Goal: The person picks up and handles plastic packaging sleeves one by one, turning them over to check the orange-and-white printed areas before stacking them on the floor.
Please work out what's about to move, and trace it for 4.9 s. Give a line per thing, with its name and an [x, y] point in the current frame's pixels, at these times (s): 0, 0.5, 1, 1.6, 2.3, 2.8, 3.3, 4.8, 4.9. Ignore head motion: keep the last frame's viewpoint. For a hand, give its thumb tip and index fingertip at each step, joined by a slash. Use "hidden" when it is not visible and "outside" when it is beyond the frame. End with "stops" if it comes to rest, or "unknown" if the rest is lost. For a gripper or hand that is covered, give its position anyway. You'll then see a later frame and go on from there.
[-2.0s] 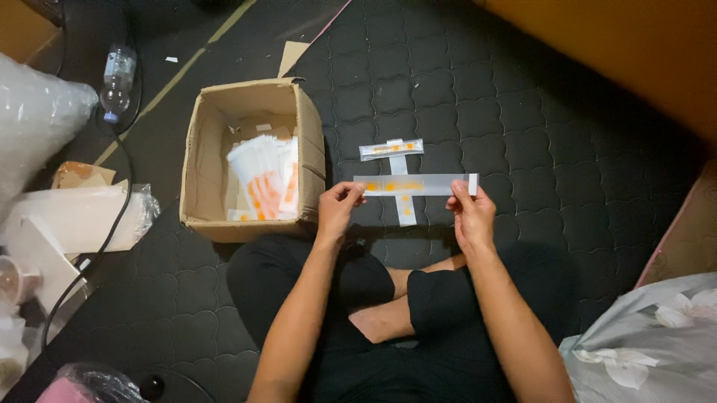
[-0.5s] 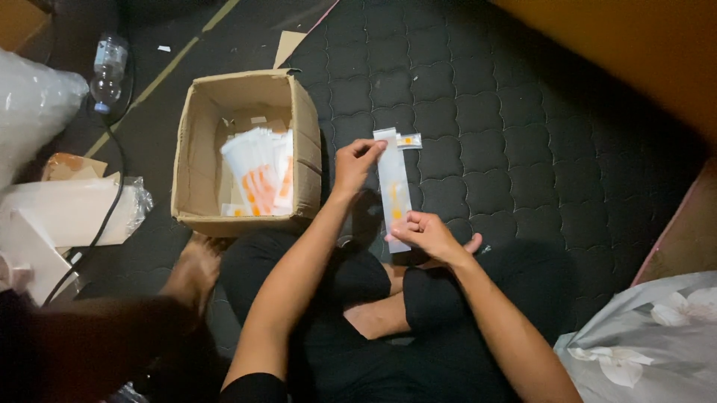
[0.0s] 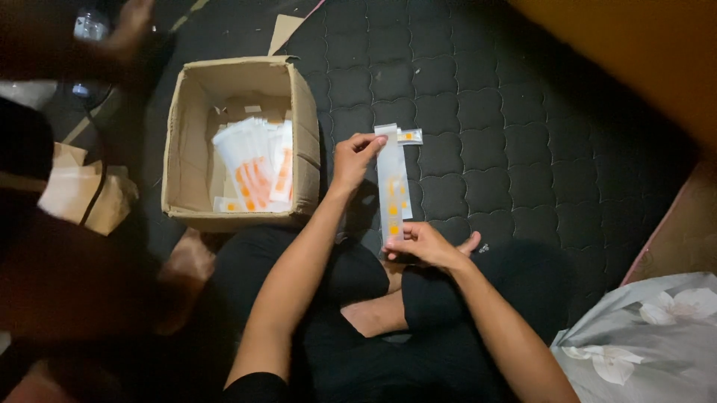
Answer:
translucent plastic sleeve with orange print: [391, 190] [393, 192] [392, 189] [422, 225] [395, 210] [384, 205] [386, 205] [446, 210] [445, 207]
left hand: [386, 140]/[384, 136] [388, 140]/[386, 137] [378, 145]/[376, 145] [414, 193]/[420, 198] [387, 153]/[385, 167] [386, 147]/[384, 156] [387, 145]/[385, 153] [401, 207]/[399, 204] [395, 204]/[394, 201]
right hand: [387, 247]/[385, 239] [389, 250]/[388, 240] [392, 242]/[399, 235] [436, 197]/[421, 189] [396, 231]/[389, 221] [385, 256]/[381, 251] [387, 256]/[382, 251] [410, 206]/[412, 211] [413, 199]/[417, 204]

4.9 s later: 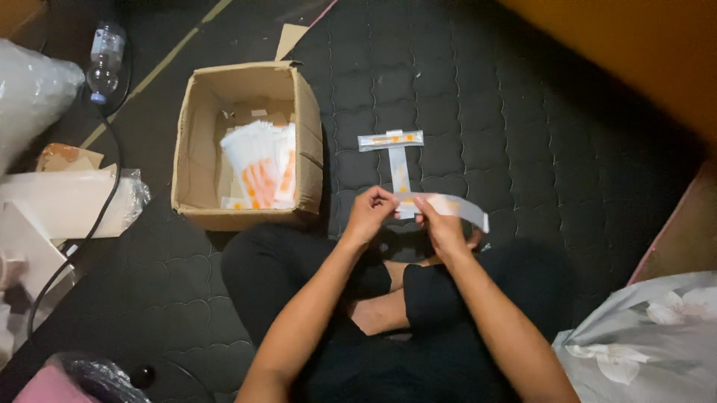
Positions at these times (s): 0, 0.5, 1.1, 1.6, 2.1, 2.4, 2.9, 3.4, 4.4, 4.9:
translucent plastic sleeve with orange print: [446, 205] [422, 187] [422, 185] [422, 184] [419, 175] [417, 184] [425, 188] [420, 175] [427, 198] [444, 192]
left hand: [396, 201]/[396, 198] [364, 188]/[365, 188] [361, 188]/[360, 188] [363, 186]/[361, 185] [359, 177]/[353, 172] [358, 181]/[373, 174] [372, 180]/[371, 176] [370, 175]/[369, 175] [408, 199]/[408, 194] [400, 193]/[399, 189]
right hand: [415, 197]/[419, 202] [458, 180]/[462, 180] [460, 177]/[463, 177] [463, 177]/[464, 177] [465, 178]/[466, 173] [456, 186]/[458, 193] [477, 183]/[468, 186] [461, 181]/[465, 174] [417, 202]/[430, 193] [438, 191]/[472, 183]

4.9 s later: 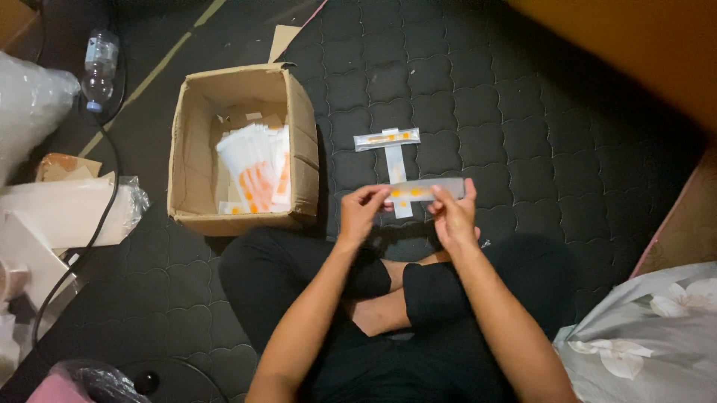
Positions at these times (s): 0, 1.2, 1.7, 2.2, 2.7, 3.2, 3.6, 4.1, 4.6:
translucent plastic sleeve with orange print: [439, 189] [409, 227] [397, 202] [381, 183] [390, 174] [422, 176] [413, 167] [401, 169] [402, 169]
narrow packed bundle of sleeves: [387, 139] [387, 139] [387, 139] [387, 139] [387, 139] [390, 140] [368, 139] [362, 138] [370, 140]
left hand: [395, 192]/[393, 187] [404, 207]/[404, 205] [389, 153]/[384, 167] [380, 138]/[378, 144] [388, 134]/[385, 137] [367, 155]/[366, 145] [367, 164]/[359, 155] stops
right hand: [433, 188]/[469, 178] [396, 208]/[391, 208] [398, 211]/[389, 214] [392, 219]/[389, 214] [402, 208]/[407, 186] [426, 200]/[432, 186] [421, 182]/[429, 164] [403, 193]/[410, 178] [408, 192]/[414, 182]

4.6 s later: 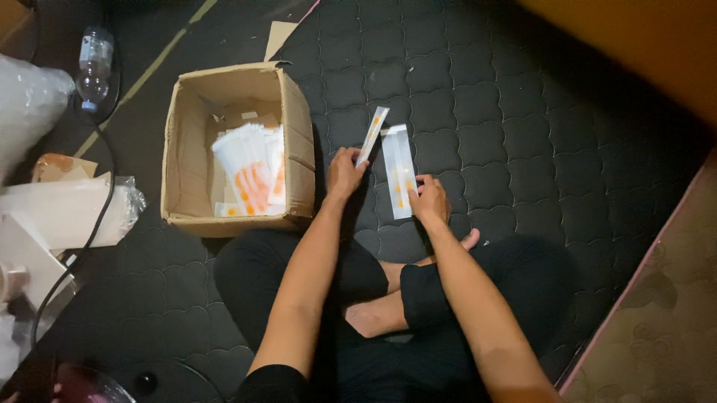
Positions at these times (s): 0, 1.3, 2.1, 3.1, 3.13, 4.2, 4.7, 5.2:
narrow packed bundle of sleeves: [372, 138] [390, 141] stops
translucent plastic sleeve with orange print: hidden hidden hidden [303, 144] [307, 146] [371, 189] [387, 186] [397, 186]
left hand: [368, 165]/[360, 156] [284, 58]/[278, 73] [284, 155]/[285, 154] [314, 147]/[307, 148] [321, 151]/[316, 152] [336, 175]/[335, 176] [342, 183]/[343, 184] [351, 187]/[354, 186]
right hand: [410, 191]/[417, 180] [425, 176]/[428, 171] [390, 181]/[388, 178] [322, 165]/[328, 138] [323, 165]/[329, 143] [411, 199]/[412, 192] [444, 182]/[445, 175] [454, 176]/[455, 175]

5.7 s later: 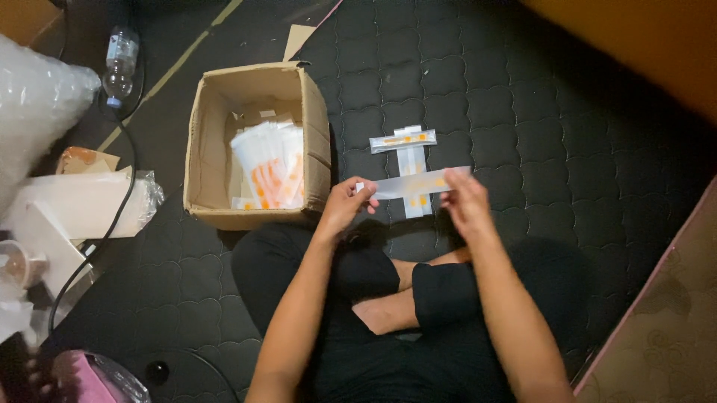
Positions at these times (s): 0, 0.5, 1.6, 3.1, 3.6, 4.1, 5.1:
translucent plastic sleeve with orange print: [412, 185] [421, 189] [403, 179] [392, 206] [392, 205] [392, 204] [432, 200]
left hand: [374, 188]/[378, 188] [380, 194]/[384, 191] [358, 180]/[361, 183] [392, 146]/[388, 151] [391, 147]/[388, 148] [391, 146]/[389, 147] [390, 202]/[390, 200]
right hand: [447, 173]/[446, 173] [419, 186]/[417, 189] [451, 172]/[453, 173] [385, 247]/[374, 260] [386, 246]/[374, 259] [386, 245]/[374, 257] [391, 196]/[393, 202]

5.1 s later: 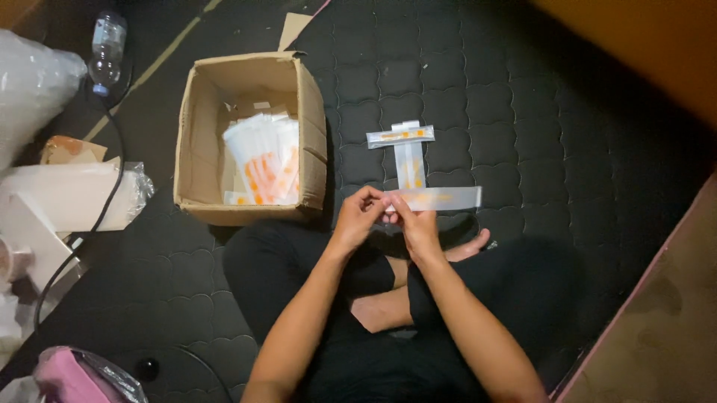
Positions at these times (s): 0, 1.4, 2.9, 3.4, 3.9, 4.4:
translucent plastic sleeve with orange print: [431, 199] [415, 184] [400, 208] [386, 196] stops
left hand: [388, 201]/[388, 199] [355, 182]/[357, 184] [396, 153]/[392, 159] [385, 146]/[384, 149] [385, 146]/[383, 147] [385, 157]/[384, 160]
right hand: [389, 195]/[391, 201] [456, 177]/[457, 177] [395, 214]/[404, 225] [383, 242]/[384, 247] stops

